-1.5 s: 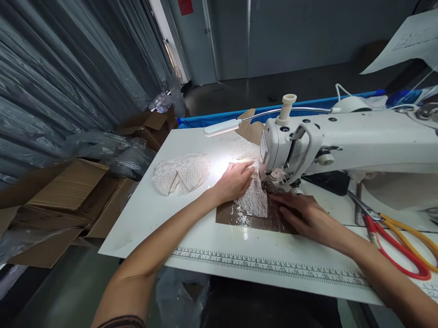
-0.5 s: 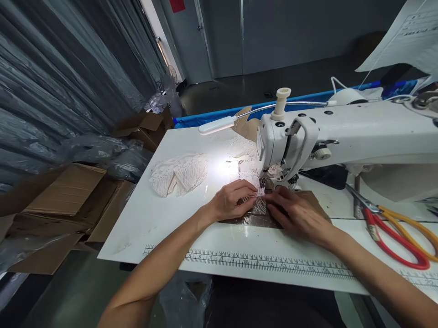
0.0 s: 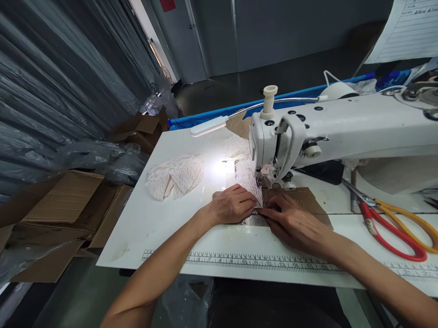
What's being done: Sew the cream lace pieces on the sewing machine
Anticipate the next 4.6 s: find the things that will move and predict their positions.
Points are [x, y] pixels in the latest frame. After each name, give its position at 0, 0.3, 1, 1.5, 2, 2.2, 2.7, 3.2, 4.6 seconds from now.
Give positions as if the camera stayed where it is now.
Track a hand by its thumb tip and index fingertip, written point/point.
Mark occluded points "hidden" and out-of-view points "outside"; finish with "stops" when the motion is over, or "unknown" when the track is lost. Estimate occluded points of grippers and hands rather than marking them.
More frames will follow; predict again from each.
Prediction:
cream lace piece: [248, 184] [248, 186] [248, 185] [246, 181] [246, 177] [245, 174] [244, 171] [243, 167] [242, 172]
left hand: [256, 207]/[256, 208] [256, 210]/[255, 211] [255, 215]/[255, 214] [250, 220]/[255, 214] [253, 216]/[257, 203] [254, 213]/[257, 200] [257, 211]/[256, 194] [260, 211]/[257, 187] [178, 168]/[173, 158]
right hand: [272, 219]/[260, 216] [275, 197]/[262, 187] [274, 202]/[260, 192] [273, 201]/[259, 193] [272, 201]/[259, 191] [273, 203]/[260, 193] [273, 201]/[260, 191] [282, 185]/[278, 188] unknown

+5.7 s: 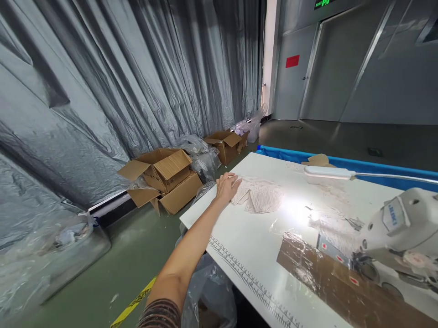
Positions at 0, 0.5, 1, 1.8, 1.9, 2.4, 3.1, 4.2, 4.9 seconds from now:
cream lace piece: hidden [240, 190] [254, 191] [297, 256] [302, 270] [364, 303] outside [359, 293] [332, 288]
left hand: [239, 182]/[240, 180] [236, 181]/[238, 180] [252, 188]/[249, 190] [254, 186]/[255, 181] [264, 196]/[267, 190] [324, 287]/[332, 275] [315, 284]/[306, 282] [332, 306]/[340, 291] [336, 281]/[330, 251]

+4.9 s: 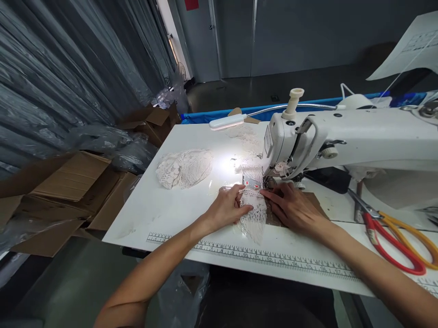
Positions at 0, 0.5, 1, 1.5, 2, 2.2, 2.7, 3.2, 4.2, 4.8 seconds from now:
cream lace piece: [254, 213] [254, 211] [253, 210] [253, 210] [252, 209] [252, 210] [253, 212] [253, 212] [256, 208] [256, 199]
left hand: [253, 209]/[249, 188] [251, 206]/[246, 189] [253, 208]/[246, 190] [248, 207]/[245, 190] [249, 206]/[244, 189] [250, 206]/[243, 188] [250, 206]/[244, 188] [251, 208]/[244, 189] [262, 211]/[262, 196] [261, 201]/[262, 187]
right hand: [272, 204]/[261, 192] [276, 209]/[263, 195] [276, 207]/[264, 193] [273, 207]/[261, 193] [275, 201]/[262, 190] [278, 206]/[263, 197] [279, 215]/[262, 207] [277, 217]/[262, 210] [277, 215]/[260, 208] [276, 210]/[261, 198]

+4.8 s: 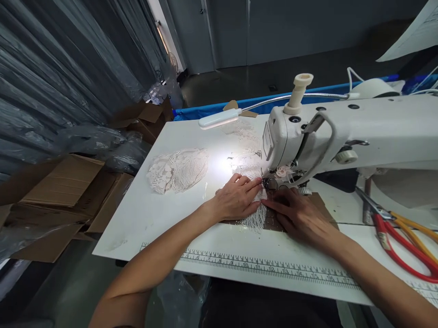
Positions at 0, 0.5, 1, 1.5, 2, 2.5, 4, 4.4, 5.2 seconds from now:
cream lace piece: [255, 202] [255, 201] [256, 199] [255, 199] [255, 194] [255, 190] [253, 187] [257, 184] [253, 187]
left hand: [261, 205]/[262, 189] [262, 204]/[263, 190] [263, 205]/[263, 190] [262, 207]/[265, 197] [264, 200]/[264, 190] [258, 183]/[259, 174] [261, 208]/[262, 207] [258, 198]/[261, 197] [261, 211]/[261, 211]
right hand: [278, 213]/[261, 201] [278, 214]/[262, 202] [279, 214]/[263, 205] [278, 214]/[263, 202] [277, 209]/[263, 195] [277, 206]/[264, 193] [273, 210]/[268, 208] [275, 210]/[266, 200] [283, 205]/[269, 198]

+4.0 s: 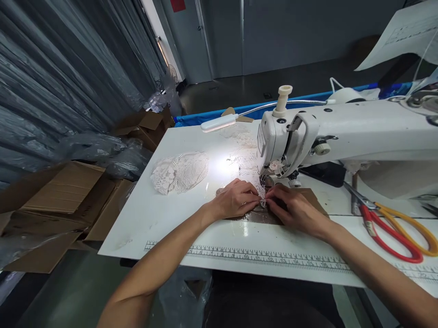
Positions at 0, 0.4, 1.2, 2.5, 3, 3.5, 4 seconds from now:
cream lace piece: [251, 184] [254, 181] [252, 184] [250, 174] [250, 174] [248, 170] [247, 167]
left hand: [259, 203]/[260, 202] [256, 193]/[259, 193] [259, 206]/[259, 206] [256, 217]/[260, 206] [259, 213]/[260, 198] [261, 209]/[260, 192] [263, 209]/[260, 186]
right hand: [270, 205]/[266, 204] [272, 205]/[264, 196] [279, 200]/[267, 194] [274, 198]/[262, 190] [275, 199]/[262, 191] [274, 197]/[262, 189] [284, 187]/[278, 191]

